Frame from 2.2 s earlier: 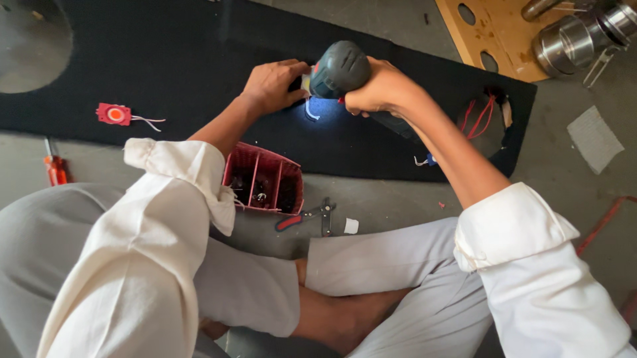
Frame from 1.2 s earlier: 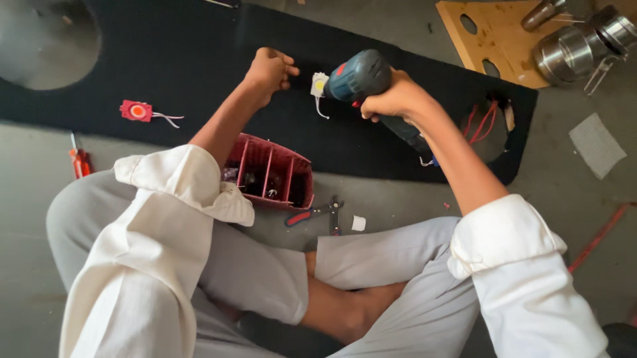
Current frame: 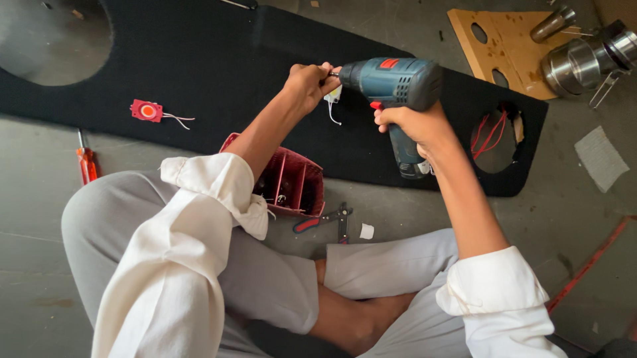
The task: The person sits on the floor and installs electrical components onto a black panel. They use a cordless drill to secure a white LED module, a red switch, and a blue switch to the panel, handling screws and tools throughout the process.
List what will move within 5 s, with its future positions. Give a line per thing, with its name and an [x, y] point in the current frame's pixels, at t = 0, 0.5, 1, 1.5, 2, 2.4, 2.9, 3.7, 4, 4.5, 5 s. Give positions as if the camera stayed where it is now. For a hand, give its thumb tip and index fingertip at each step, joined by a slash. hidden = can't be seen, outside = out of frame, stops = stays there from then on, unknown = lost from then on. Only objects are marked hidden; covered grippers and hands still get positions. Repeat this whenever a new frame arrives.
blue cordless drill: [396, 87] [383, 114] [386, 94] [372, 43] [371, 43] [365, 39] [357, 41] [421, 165] [457, 180] [509, 198] [514, 200]
white LED module: [333, 93] [333, 93] [337, 87] [329, 80] [329, 80] [330, 80] [327, 81] [328, 95] stops
left hand: [324, 65]/[332, 71] [333, 86]/[322, 82] [334, 86]/[321, 82] [338, 89]/[318, 87] [334, 88]/[318, 89] [335, 88]/[318, 89] [334, 87]/[317, 87] [236, 70]/[240, 71] [334, 83]/[338, 84] [434, 142]/[432, 152] [438, 145]/[441, 149]
right hand: [379, 117]/[379, 97] [371, 138]/[374, 123] [373, 120]/[375, 105] [367, 78]/[366, 70] [368, 79]/[367, 78] [368, 81]/[367, 80] [368, 86]/[366, 83] [401, 179]/[399, 172] [433, 191]/[429, 184] [490, 209]/[477, 203] [497, 207]/[483, 200]

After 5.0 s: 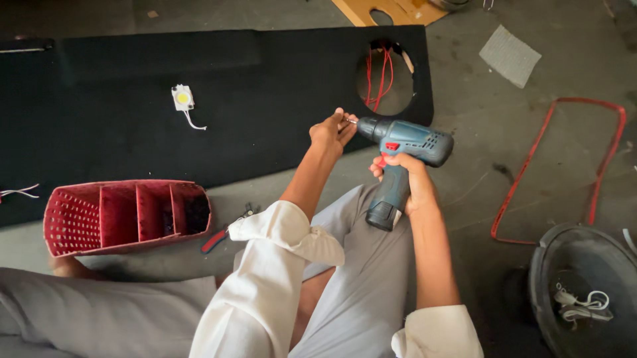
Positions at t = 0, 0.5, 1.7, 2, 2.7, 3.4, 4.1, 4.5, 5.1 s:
blue cordless drill: [406, 147] [412, 147] [412, 146] [409, 143] [405, 139] [404, 137] [403, 135] [402, 107] [399, 103]
left hand: [340, 111]/[344, 114] [348, 106]/[356, 110] [347, 137]/[344, 122] [341, 131]/[342, 120] stops
right hand: [392, 158]/[382, 155] [397, 157]/[386, 155] [393, 152]/[389, 151] [390, 148]/[386, 147] [386, 145]/[383, 145] [386, 142]/[383, 141] [385, 140]/[382, 140] [384, 130]/[386, 131] [391, 129]/[391, 134]

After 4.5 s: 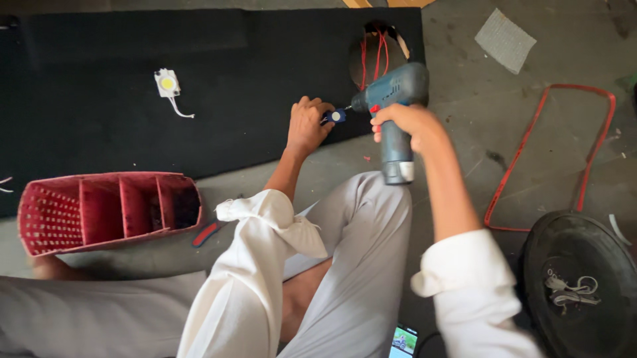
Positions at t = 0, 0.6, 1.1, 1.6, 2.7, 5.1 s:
blue cordless drill: [394, 95] [391, 91] [389, 86] [383, 85] [380, 83] [398, 85]
blue LED module: [336, 116] [334, 115] [329, 111] [331, 109] [333, 106] [332, 89]
right hand: [376, 121]/[378, 121] [383, 119]/[383, 124] [384, 121]/[386, 127] [383, 123]/[384, 125] [384, 119]/[382, 112] [389, 116]/[387, 97]

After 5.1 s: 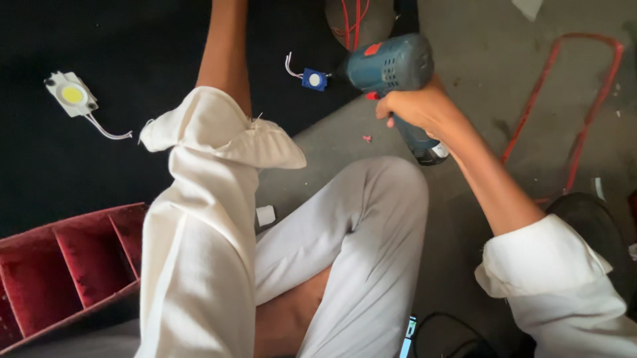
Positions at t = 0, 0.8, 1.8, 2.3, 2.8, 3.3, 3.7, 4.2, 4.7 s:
blue cordless drill: [390, 68] [378, 70] [384, 94] [402, 103] [395, 109] [375, 123] [379, 111] stops
blue LED module: [315, 80] [315, 80] [320, 105] [308, 104] [308, 104] [308, 104] [308, 104] [308, 104] [313, 103]
right hand: [381, 106]/[377, 82] [382, 111]/[376, 97] [376, 128]/[372, 115] [385, 139]/[378, 135] [378, 145]/[371, 140] [375, 157]/[370, 140] [378, 146]/[371, 126] stops

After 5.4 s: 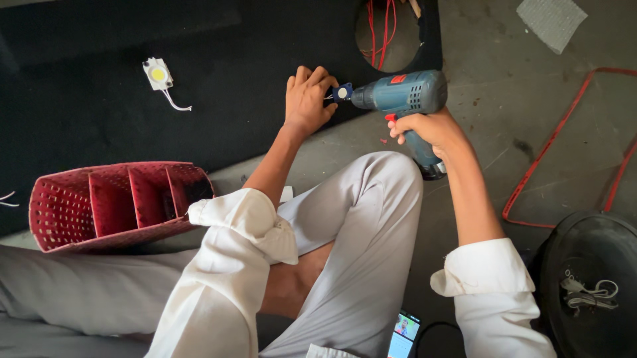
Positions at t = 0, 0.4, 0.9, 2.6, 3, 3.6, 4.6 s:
blue cordless drill: [405, 96] [406, 97] [399, 97] [396, 82] [408, 109] [410, 151] [394, 187]
red plastic divided basket: [119, 206] [119, 206] [119, 206] [119, 206] [119, 206] [119, 206] outside
left hand: [333, 107]/[336, 86] [335, 125]/[333, 89] [336, 125]/[337, 85] unknown
right hand: [396, 126]/[392, 112] [398, 128]/[395, 118] [391, 128]/[390, 118] [394, 119]/[394, 111] [399, 136]/[397, 120] [409, 170]/[426, 167] [264, 165]/[260, 159]

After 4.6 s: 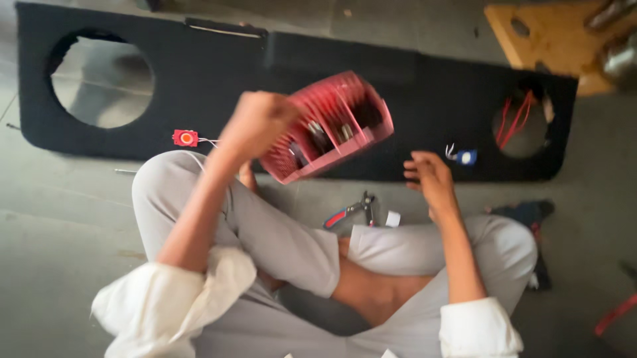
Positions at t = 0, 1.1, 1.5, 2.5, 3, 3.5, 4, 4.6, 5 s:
blue cordless drill: [526, 217] [526, 217] [526, 217] [526, 217] [475, 207] [423, 197] [369, 186] [366, 186] [361, 182]
red plastic divided basket: [326, 127] [59, 199] [59, 199] [59, 199] [59, 199] [72, 201] [40, 198] [38, 204] [49, 211]
long black panel with speaker holes: [284, 94] [305, 105] [312, 93] [359, 81] [358, 103] stops
left hand: [288, 113]/[288, 118] [186, 107]/[150, 93] [213, 122]/[181, 90] [271, 119]/[243, 89] [277, 124]/[267, 108] [167, 167]/[165, 167] [123, 162]/[122, 160] [123, 168]/[123, 162] [148, 172]/[138, 170]
right hand: [418, 160]/[412, 156] [364, 175]/[392, 141] [379, 160]/[404, 124] [460, 174]/[481, 160] [434, 163]/[457, 148] unknown

